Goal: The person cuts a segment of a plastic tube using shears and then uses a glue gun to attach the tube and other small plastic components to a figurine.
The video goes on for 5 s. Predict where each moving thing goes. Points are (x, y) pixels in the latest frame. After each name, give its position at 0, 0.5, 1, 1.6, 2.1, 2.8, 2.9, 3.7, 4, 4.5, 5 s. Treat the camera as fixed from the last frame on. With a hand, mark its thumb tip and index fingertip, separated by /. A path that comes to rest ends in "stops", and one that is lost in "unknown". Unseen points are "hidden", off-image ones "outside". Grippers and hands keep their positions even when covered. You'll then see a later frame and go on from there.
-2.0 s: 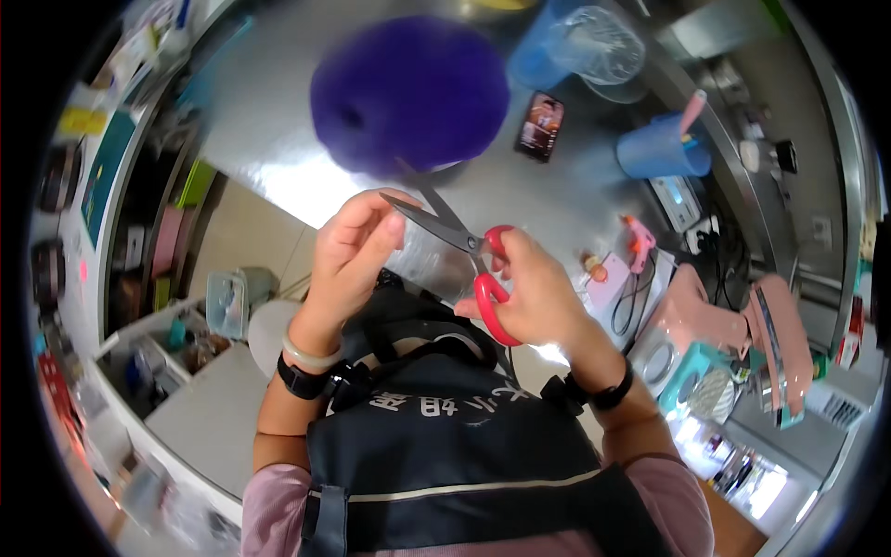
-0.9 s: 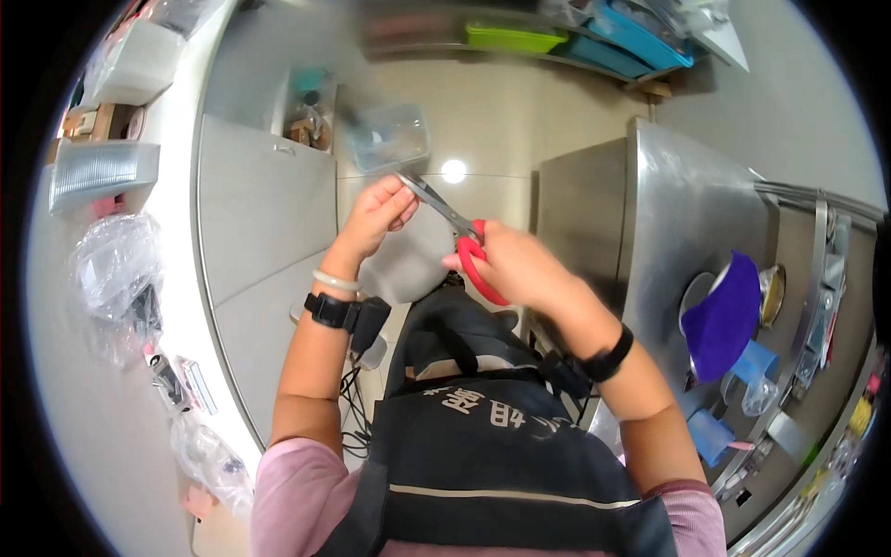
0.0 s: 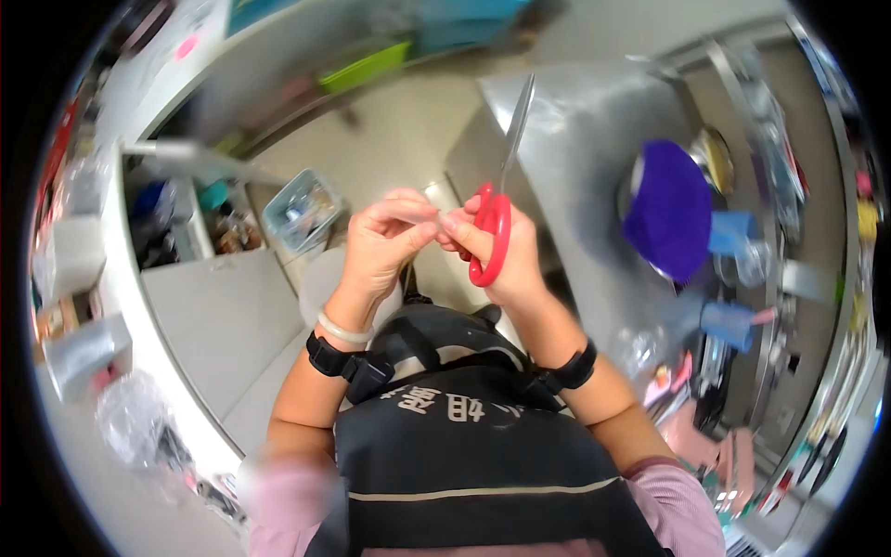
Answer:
red-handled scissors: (498, 195) (647, 400) (667, 409) (686, 403) (687, 399) (687, 402) stops
clear plastic tube: (434, 223) (680, 297) (714, 343) (739, 336) (740, 341) (738, 347) stops
left hand: (433, 232)/(425, 197) (679, 318)/(680, 304) (712, 355)/(710, 344) (735, 353)/(735, 339) (737, 356)/(737, 343) (735, 363)/(735, 349) (735, 363)/(735, 350) (738, 364)/(735, 352) stops
right hand: (449, 222)/(461, 209) (634, 430)/(639, 413) (657, 437)/(654, 423) (678, 427)/(677, 413) (676, 427)/(678, 410) (676, 429)/(679, 413) (676, 429)/(679, 413) (679, 435)/(679, 417) (678, 435)/(678, 417) (680, 438)/(678, 415) (678, 436)/(678, 426)

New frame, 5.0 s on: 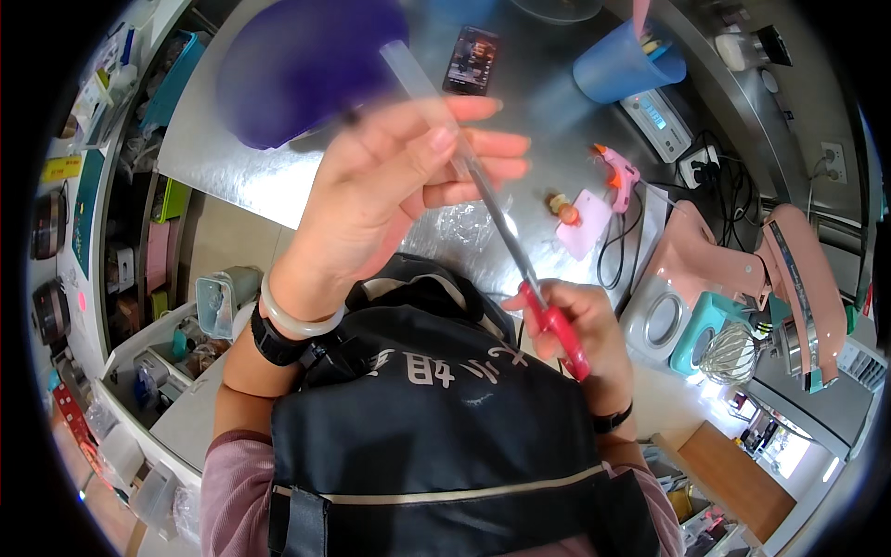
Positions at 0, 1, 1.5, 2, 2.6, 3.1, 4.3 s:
clear plastic tube: (427, 100) (429, 100) (433, 104) (427, 109) (428, 106) (425, 111) (412, 113)
left hand: (448, 119)/(486, 105) (441, 133)/(470, 100) (445, 137)/(477, 107) (441, 134)/(462, 104) (447, 138)/(468, 105) (440, 127)/(469, 96) (429, 133)/(459, 102)
right hand: (520, 353)/(532, 321) (517, 357)/(527, 319) (520, 358)/(527, 322) (516, 361)/(515, 303) (518, 355)/(517, 305) (524, 364)/(525, 294) (529, 352)/(541, 305)

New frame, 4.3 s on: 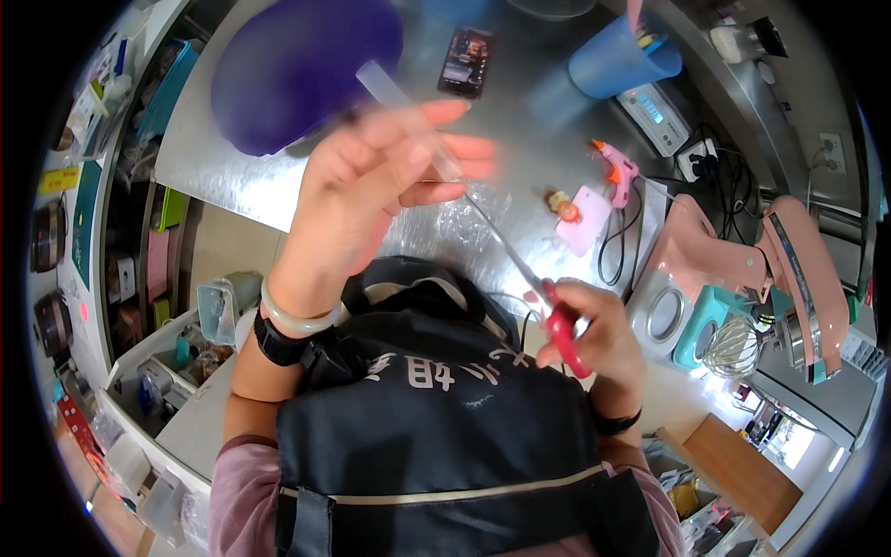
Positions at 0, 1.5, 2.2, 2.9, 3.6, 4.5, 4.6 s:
clear plastic tube: (411, 121) (340, 144) (477, 238) (515, 202) (515, 219) (515, 215) (523, 219)
left hand: (428, 141)/(458, 108) (317, 158)/(329, 140) (470, 236)/(477, 228) (507, 210)/(505, 200) (513, 220)/(525, 193) (524, 225)/(536, 198) (530, 232)/(550, 199)
right hand: (533, 355)/(544, 308) outside (493, 239)/(504, 208) (523, 217)/(536, 204) (531, 213)/(513, 213) (536, 201)/(520, 213) (525, 208)/(523, 226)

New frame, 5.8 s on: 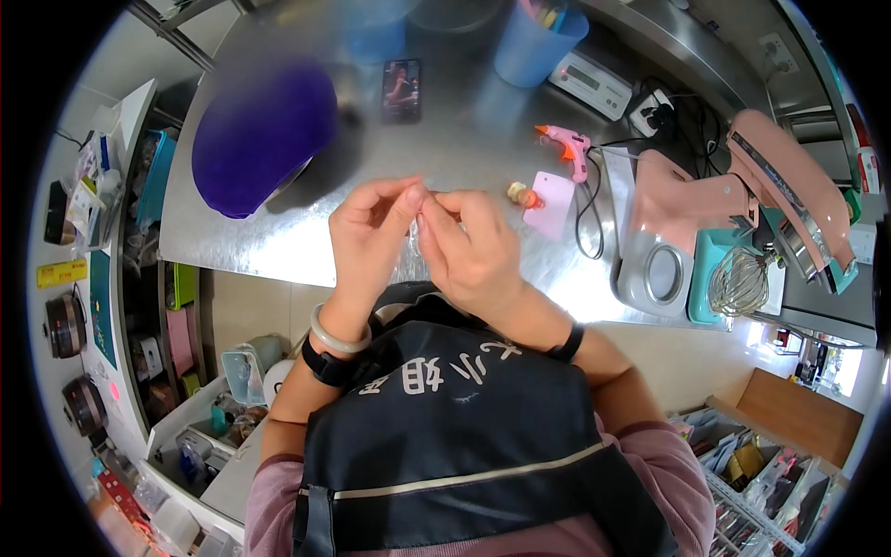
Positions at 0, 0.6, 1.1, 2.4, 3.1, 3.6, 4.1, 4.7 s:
clear plastic tube: (420, 198) (401, 211) (379, 213) hidden hidden hidden hidden hidden
crumpled clear plastic wrapper: (438, 233) (438, 233) (435, 215) hidden hidden hidden hidden hidden
red and orange figurine: (523, 195) (523, 195) (523, 195) hidden (527, 199) (493, 186) (488, 175) (478, 172)
left hand: (417, 195)/(417, 180) (402, 193)/(406, 190) (398, 219)/(389, 208) (251, 402)/(260, 401) (353, 272)/(353, 283) (451, 203)/(451, 173) (480, 192)/(485, 192) (457, 176)/(478, 178)
right hand: (429, 217)/(424, 199) (439, 198)/(444, 182) (452, 234)/(456, 205) (343, 283)/(329, 262) (521, 215)/(549, 191) (496, 203)/(502, 180) (502, 191)/(502, 165) (502, 196)/(517, 149)

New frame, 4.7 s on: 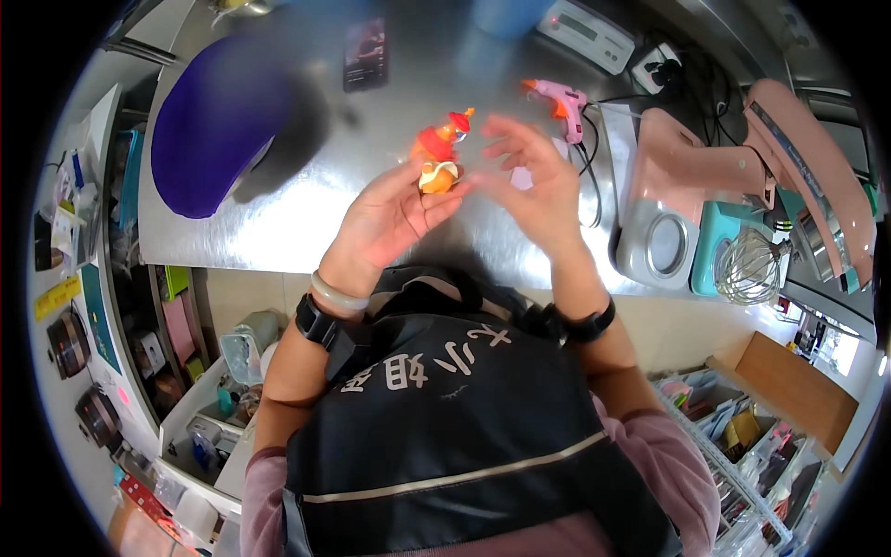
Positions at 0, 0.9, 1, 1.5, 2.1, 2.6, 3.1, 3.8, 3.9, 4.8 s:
red and orange figurine: (440, 153) (425, 131) (414, 131) (410, 130) (391, 115) (387, 103) (396, 105) (396, 106) (396, 106) (403, 108)
pink glue gun: (562, 100) (568, 100) (560, 99) (575, 93) (642, 100) (562, 164) (519, 187) (524, 193) (524, 193) (534, 196)
left hand: (418, 156)/(448, 153) (402, 131)/(433, 136) (388, 134)/(419, 137) (385, 134)/(417, 135) (363, 125)/(402, 122) (348, 121)/(401, 108) (364, 125)/(407, 113) (363, 126)/(413, 114) stops
right hand: (474, 178)/(491, 119) (567, 120)/(585, 112) (561, 116)/(579, 110) (576, 117)/(583, 117) (612, 141)/(600, 109) (525, 198)/(517, 150) (500, 231)/(506, 173) (502, 231)/(518, 183) (501, 233)/(515, 185) (512, 225)/(526, 189)

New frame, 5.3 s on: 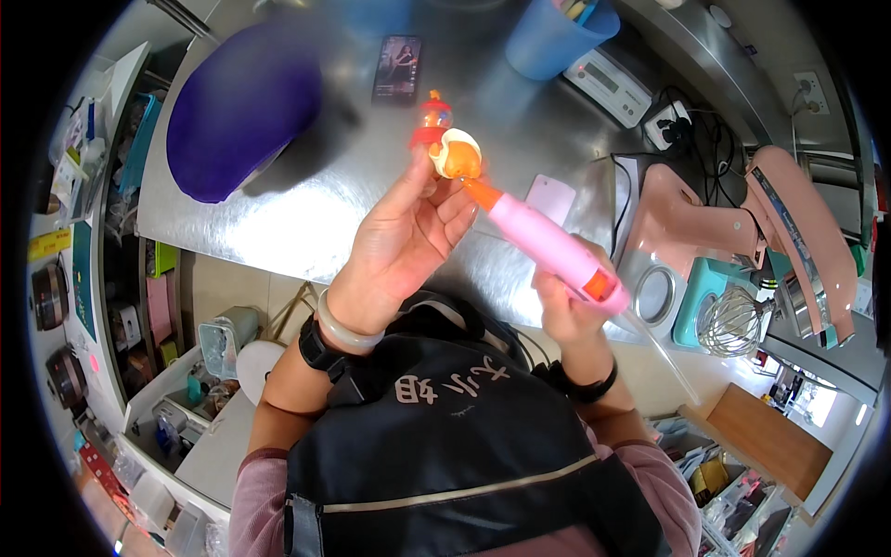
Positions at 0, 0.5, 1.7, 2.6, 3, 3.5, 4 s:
red and orange figurine: (445, 138) (445, 138) (457, 177) (447, 193) (449, 198) (461, 202) (483, 222)
pink glue gun: (551, 246) (553, 247) (555, 179) (490, 155) (488, 156) (499, 162) (539, 192)
left hand: (411, 149)/(457, 148) (415, 150)/(457, 152) (429, 178)/(490, 171) (410, 204)/(467, 174) (423, 209)/(469, 164) (435, 223)/(481, 175) (453, 237)/(505, 210)
right hand: (528, 274)/(549, 245) (533, 270)/(545, 247) (549, 211)/(561, 172) (585, 237)/(604, 232) (581, 234)/(606, 233) (562, 235)/(596, 205) (545, 221)/(527, 201)

